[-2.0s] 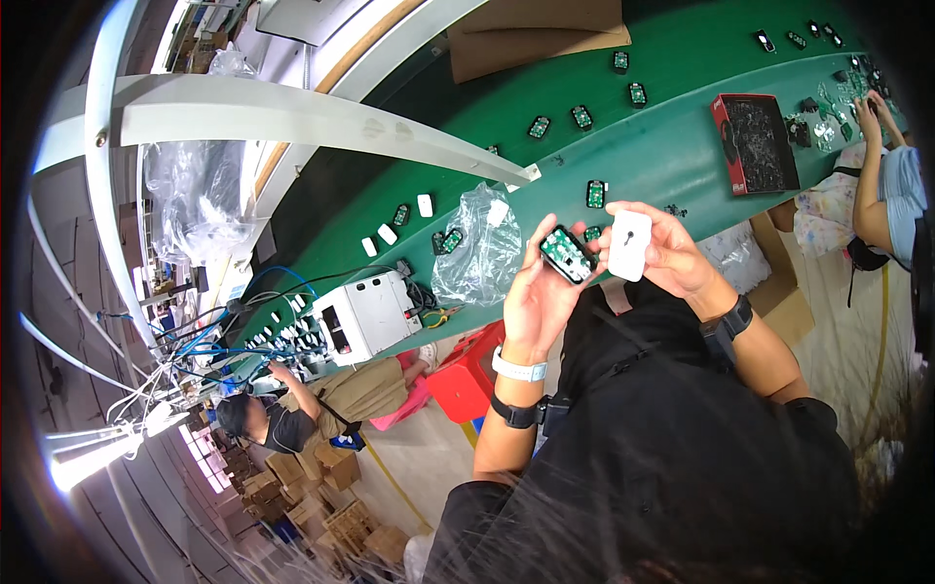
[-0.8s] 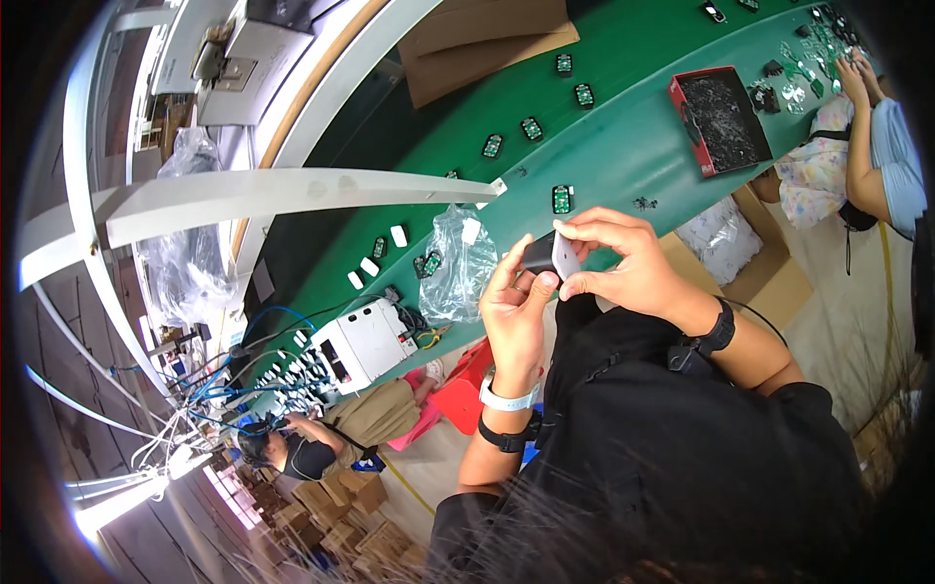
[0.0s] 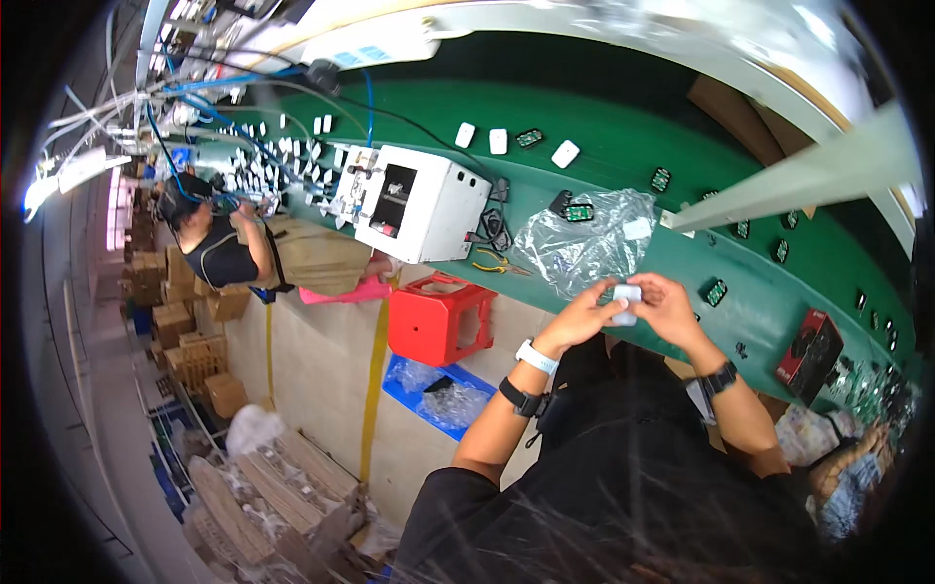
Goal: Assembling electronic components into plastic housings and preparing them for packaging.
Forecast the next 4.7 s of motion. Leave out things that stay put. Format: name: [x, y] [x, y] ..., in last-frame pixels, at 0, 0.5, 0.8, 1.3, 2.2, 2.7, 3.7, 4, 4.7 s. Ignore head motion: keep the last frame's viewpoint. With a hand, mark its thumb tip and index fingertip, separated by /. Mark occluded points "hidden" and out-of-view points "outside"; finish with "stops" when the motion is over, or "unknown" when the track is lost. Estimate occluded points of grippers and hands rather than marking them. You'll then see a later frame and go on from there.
white plastic cover: [627, 302] [607, 171] [601, 166] stops
black housing with circuit board: [619, 296] [609, 175] hidden hidden hidden hidden hidden hidden hidden
white plastic cover: [637, 229] hidden hidden hidden [639, 348] [656, 339] [692, 347] [729, 366] [781, 401]
small black button: hidden hidden hidden hidden hidden hidden [745, 336] [753, 348] [789, 405]
left hand: [624, 302]/[620, 283] [540, 318]/[537, 314] [549, 315]/[548, 312] [629, 246]/[637, 228] [631, 344]/[634, 339] [645, 338]/[648, 329] [684, 346]/[685, 337] [719, 366]/[724, 351] [766, 408]/[778, 379]
right hand: [630, 305]/[628, 283] [610, 174]/[613, 160] [609, 166]/[622, 148] [691, 369]/[691, 368] [731, 355]/[735, 351] [732, 351]/[734, 348] [748, 336]/[744, 337] [768, 359]/[770, 356] [786, 413]/[796, 411]

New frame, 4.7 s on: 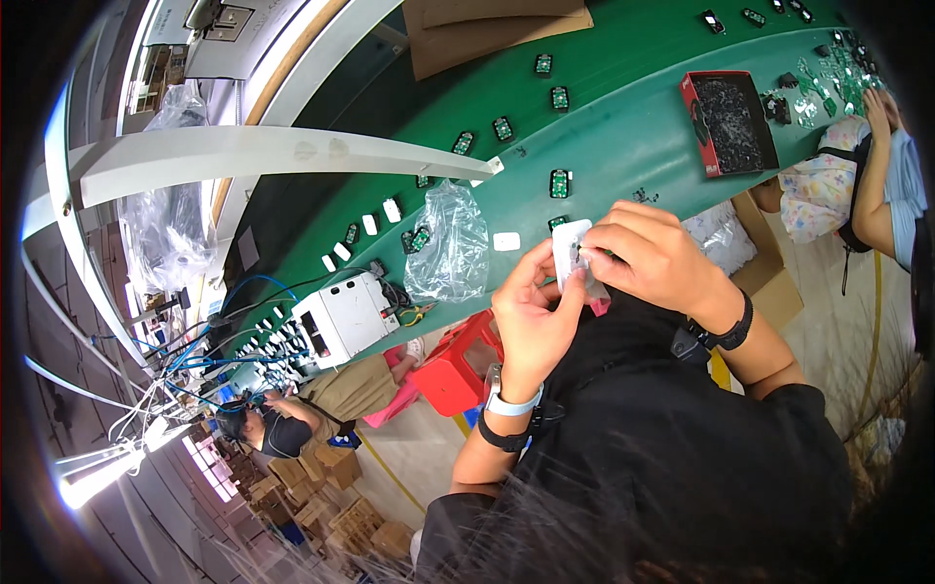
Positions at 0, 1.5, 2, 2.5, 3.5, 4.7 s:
white plastic cover: [571, 253] [506, 278] [514, 266] [552, 250] [616, 223] [624, 255]
black housing with circuit board: [558, 223] [558, 223] [558, 223] [558, 223] [558, 223] [560, 273]
small black button: [580, 250] [526, 268] [535, 257] [573, 254] [629, 225] [620, 240]
left hand: [579, 269]/[562, 232] [518, 276]/[523, 271] [524, 264]/[529, 258] [568, 259]/[572, 251] [561, 239]/[572, 230] [580, 310]/[535, 236]

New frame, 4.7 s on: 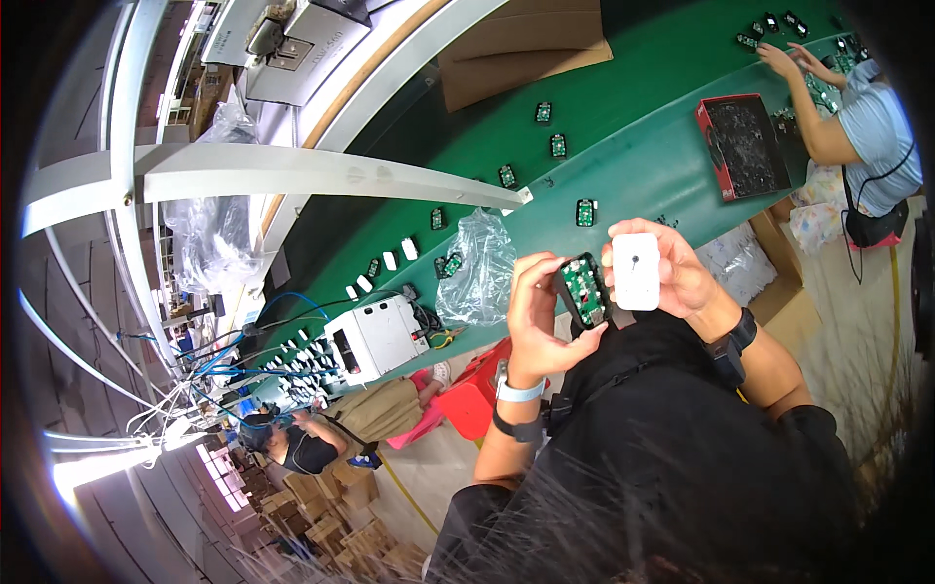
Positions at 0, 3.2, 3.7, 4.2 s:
white plastic cover: [636, 270] [556, 135] stops

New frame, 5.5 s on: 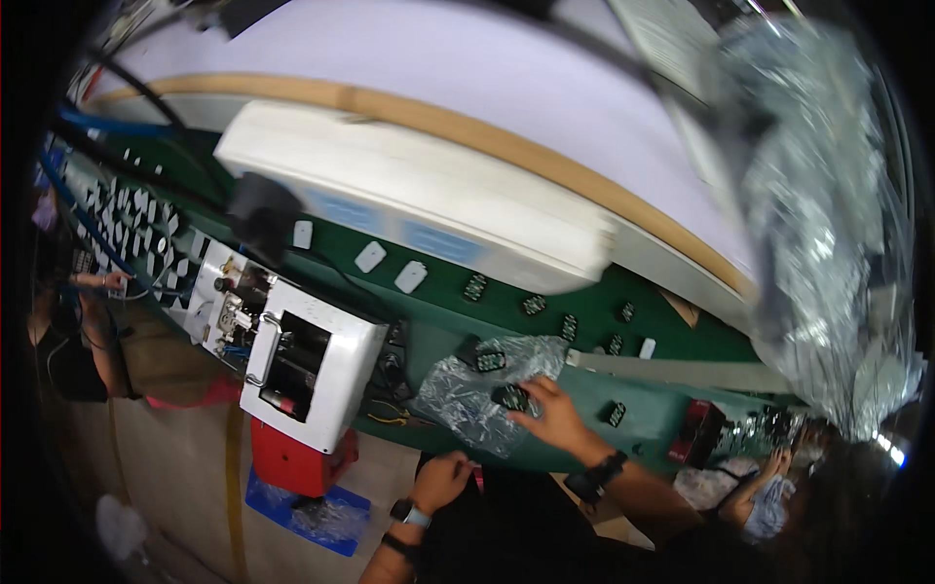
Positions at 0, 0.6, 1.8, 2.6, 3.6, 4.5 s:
white plastic cover: hidden [543, 424] [554, 421] [642, 460] [726, 505] [727, 502]
black housing with circuit board: [510, 397] [585, 432] [603, 436] stops
small black button: hidden hidden hidden [668, 479] [714, 501] [703, 497]
left hand: [472, 464]/[465, 466] [527, 430]/[519, 416] [544, 439]/[543, 413] [622, 463]/[620, 444] [697, 514]/[705, 490] [693, 498]/[695, 489]
right hand: [510, 417]/[520, 384] [564, 437]/[585, 427] [627, 455]/[629, 454] [670, 480]/[672, 476] [710, 507]/[719, 501] [703, 513]/[722, 480]

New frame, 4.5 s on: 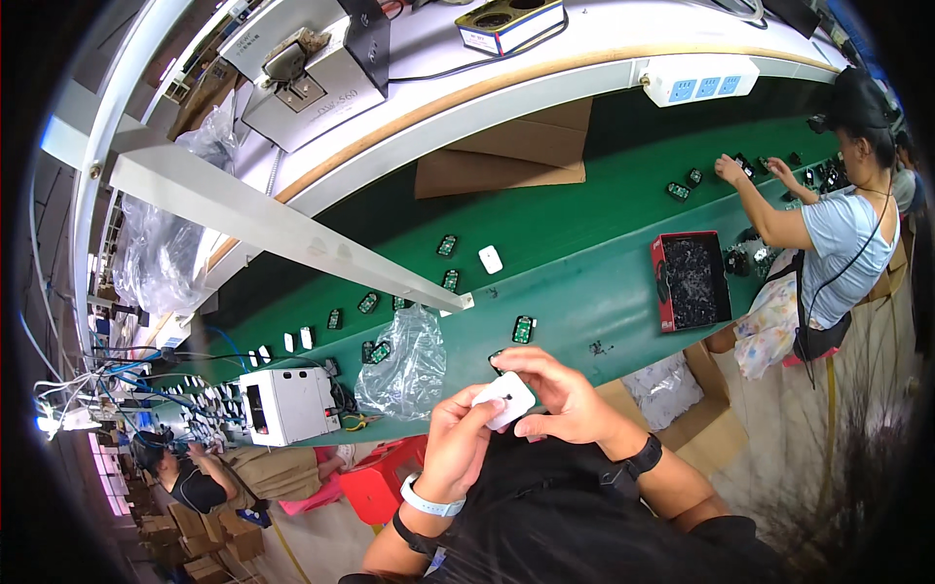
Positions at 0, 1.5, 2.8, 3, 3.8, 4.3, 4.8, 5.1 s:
white plastic cover: [504, 400] [531, 456] [492, 378] [491, 367] [530, 250] [490, 263] stops
black housing with circuit board: [495, 359] [477, 445] [482, 399] [481, 389] hidden hidden hidden hidden
small black button: [507, 397] [526, 430] hidden hidden hidden hidden hidden hidden
left hand: [495, 402]/[504, 388] [491, 478]/[452, 433] [506, 422]/[476, 386] [504, 408]/[471, 377] [454, 532]/[444, 531] [434, 494]/[428, 488] [449, 545]/[448, 544] [475, 563]/[474, 559]
right hand: [513, 423]/[506, 365] [546, 450]/[517, 399] [511, 415]/[498, 385] [509, 401]/[500, 382] [537, 268]/[542, 254] [462, 353]/[460, 351] [311, 335]/[312, 322] [312, 345]/[307, 330]

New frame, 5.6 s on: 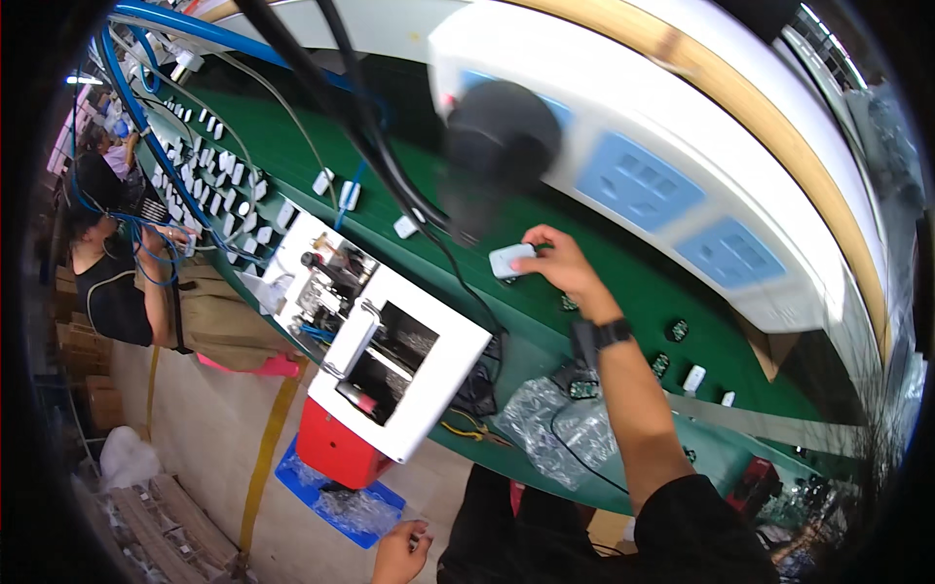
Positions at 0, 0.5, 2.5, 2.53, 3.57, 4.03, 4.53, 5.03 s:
white plastic cover: [511, 261] [662, 566] [741, 578] [737, 578] [632, 325] stops
black housing with circuit board: [511, 269] [639, 535] [680, 540] [675, 538] hidden hidden hidden hidden
left hand: [424, 540]/[417, 526] [621, 547]/[631, 517] [662, 562]/[667, 522] [659, 562]/[663, 521] [451, 511]/[444, 497] [454, 523]/[444, 510] [425, 543]/[420, 534] [440, 526]/[436, 517]
right hand: [515, 268]/[521, 250] [648, 557]/[651, 525] [685, 560]/[697, 552] [680, 559]/[694, 543] [615, 323]/[622, 306] [604, 317]/[608, 308] [473, 273]/[475, 234] [547, 287]/[549, 265]

